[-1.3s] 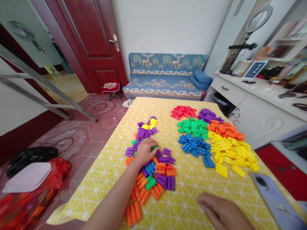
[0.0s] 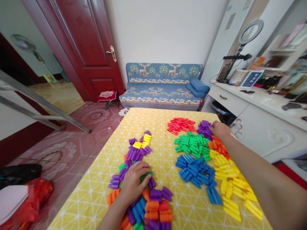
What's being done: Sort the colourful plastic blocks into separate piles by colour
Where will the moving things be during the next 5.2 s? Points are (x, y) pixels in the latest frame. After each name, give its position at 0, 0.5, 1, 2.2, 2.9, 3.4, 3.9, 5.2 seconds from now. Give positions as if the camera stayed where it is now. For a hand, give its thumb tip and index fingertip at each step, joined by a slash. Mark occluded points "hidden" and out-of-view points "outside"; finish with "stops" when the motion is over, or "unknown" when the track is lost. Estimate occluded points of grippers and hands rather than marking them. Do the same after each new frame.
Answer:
purple plastic block: (167, 194) (167, 194) (168, 194) (199, 154) (213, 131) hidden hidden hidden
purple plastic block: (156, 195) (156, 195) (156, 195) (156, 195) (156, 195) (156, 195) hidden (159, 163)
purple plastic block: (152, 183) (152, 183) (152, 183) (152, 183) (152, 183) (152, 183) (152, 180) (152, 157)
orange plastic block: (152, 206) (152, 206) (152, 206) (152, 206) (152, 206) (152, 206) (154, 199) (158, 172)
left hand: (150, 175)/(154, 173) (150, 176)/(153, 174) (150, 176)/(153, 174) (150, 176)/(153, 174) (150, 175)/(153, 173) (150, 175)/(153, 174) (143, 170)/(148, 168) (148, 161)/(153, 152)
right hand: (210, 128)/(213, 127) (185, 156)/(183, 153) (170, 200)/(158, 193) (198, 158)/(197, 152) (212, 131)/(214, 132) (194, 141)/(191, 137) (150, 205)/(151, 177) (159, 172)/(160, 155)

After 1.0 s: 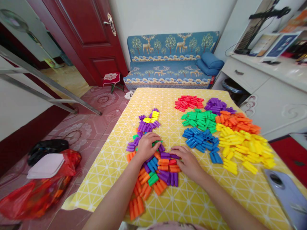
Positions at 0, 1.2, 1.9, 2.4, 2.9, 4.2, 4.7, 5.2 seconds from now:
purple plastic block: (176, 156) (206, 125) (223, 107) hidden hidden hidden hidden hidden
purple plastic block: (165, 155) (165, 155) (165, 155) (165, 155) hidden (168, 134) stops
purple plastic block: (161, 148) (161, 148) (161, 148) (161, 148) (162, 146) (161, 130) (161, 130) (161, 127)
orange plastic block: (164, 162) (164, 162) (164, 162) (164, 162) (165, 158) (167, 140) (165, 140) hidden
red plastic block: (173, 162) (173, 162) (173, 162) (173, 162) hidden hidden (171, 149) (170, 149)
left hand: (160, 142)/(163, 141) (160, 142)/(163, 141) (161, 141)/(163, 141) (161, 141)/(163, 141) (154, 137)/(158, 136) (157, 132)/(162, 125) (161, 135)/(165, 124) (162, 131)/(163, 126)
right hand: (178, 159)/(168, 154) (205, 128)/(205, 123) (222, 107)/(223, 107) (202, 113)/(200, 111) (161, 162)/(161, 143) (167, 141)/(168, 127) (164, 131)/(165, 120) (168, 133)/(164, 128)

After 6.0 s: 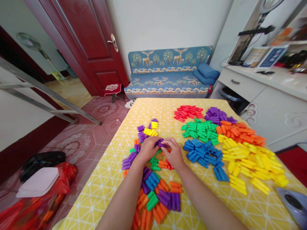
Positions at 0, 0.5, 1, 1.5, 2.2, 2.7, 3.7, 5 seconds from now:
purple plastic block: (163, 145) (163, 143) (162, 144) (195, 115) (213, 110) hidden hidden hidden
purple plastic block: (158, 142) (158, 143) (157, 144) (162, 145) (162, 144) (161, 144) (165, 147) (221, 111)
left hand: (159, 146)/(163, 140) (157, 146)/(162, 138) (156, 146)/(163, 139) (162, 147)/(164, 142) (162, 147)/(164, 142) (161, 147)/(164, 142) (163, 144)/(160, 149) (161, 143)/(158, 149)
right hand: (163, 147)/(161, 145) (162, 147)/(163, 146) (161, 149)/(161, 144) (195, 118)/(196, 114) (214, 113)/(212, 115) (177, 140)/(172, 136) (166, 150)/(165, 144) (215, 111)/(218, 110)

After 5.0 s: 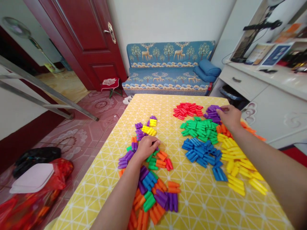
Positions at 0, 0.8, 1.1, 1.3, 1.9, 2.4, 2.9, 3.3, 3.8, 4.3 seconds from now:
yellow plastic block: (153, 123) (153, 123) (153, 123) (153, 123) (153, 123) (158, 123) (163, 136) (164, 142) (167, 144) (167, 143)
yellow plastic block: (146, 129) (146, 129) (146, 129) (147, 130) (149, 131) (159, 131) (161, 143) (160, 145) stops
left hand: (159, 142)/(157, 147) (158, 142)/(160, 144) (153, 141)/(160, 140) (143, 130)/(148, 126) (151, 136)/(148, 126) (163, 134)/(162, 127) (163, 144)/(166, 139) (164, 145)/(168, 137) (158, 151)/(169, 142) (163, 145)/(165, 143)
right hand: (217, 109)/(219, 109) (189, 124)/(187, 120) (159, 153)/(164, 139) (161, 151)/(165, 139) (163, 149)/(165, 140) (163, 148)/(165, 140) (164, 148)/(168, 136) (163, 149)/(167, 138) (166, 147)/(168, 143) (170, 145)/(170, 140)

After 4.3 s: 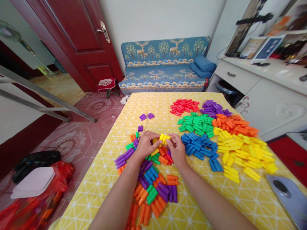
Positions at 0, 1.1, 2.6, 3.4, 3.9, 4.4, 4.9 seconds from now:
yellow plastic block: (165, 139) (245, 136) hidden hidden hidden hidden hidden
yellow plastic block: (156, 141) (160, 144) (161, 138) (161, 139) (181, 135) (256, 138) (255, 138)
left hand: (161, 140)/(163, 139) (160, 139)/(160, 140) (155, 134)/(156, 134) (157, 138)/(162, 137) stops
right hand: (168, 140)/(168, 136) (236, 137)/(249, 131) (161, 140)/(159, 134) (160, 140)/(160, 136) (180, 139)/(185, 133) (251, 139)/(261, 138) (251, 138)/(258, 136)

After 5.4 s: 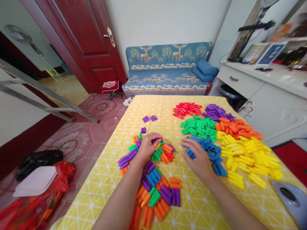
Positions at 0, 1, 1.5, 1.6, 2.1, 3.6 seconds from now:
orange plastic block: (167, 149) (165, 139) (164, 145) (161, 147) hidden hidden
bunch of mixed-colour plastic blocks: (153, 181) (153, 181) (153, 181) (153, 181) (153, 181) (153, 158)
left hand: (161, 139)/(164, 139) (164, 143)/(164, 135) (162, 140)/(162, 142) (162, 139)/(163, 139) (158, 134)/(161, 133) (145, 190)/(136, 155)
right hand: (184, 151)/(182, 144) (166, 146)/(167, 133) (167, 146)/(166, 137) (168, 144)/(167, 136) (156, 164)/(157, 140) (162, 188)/(163, 160)

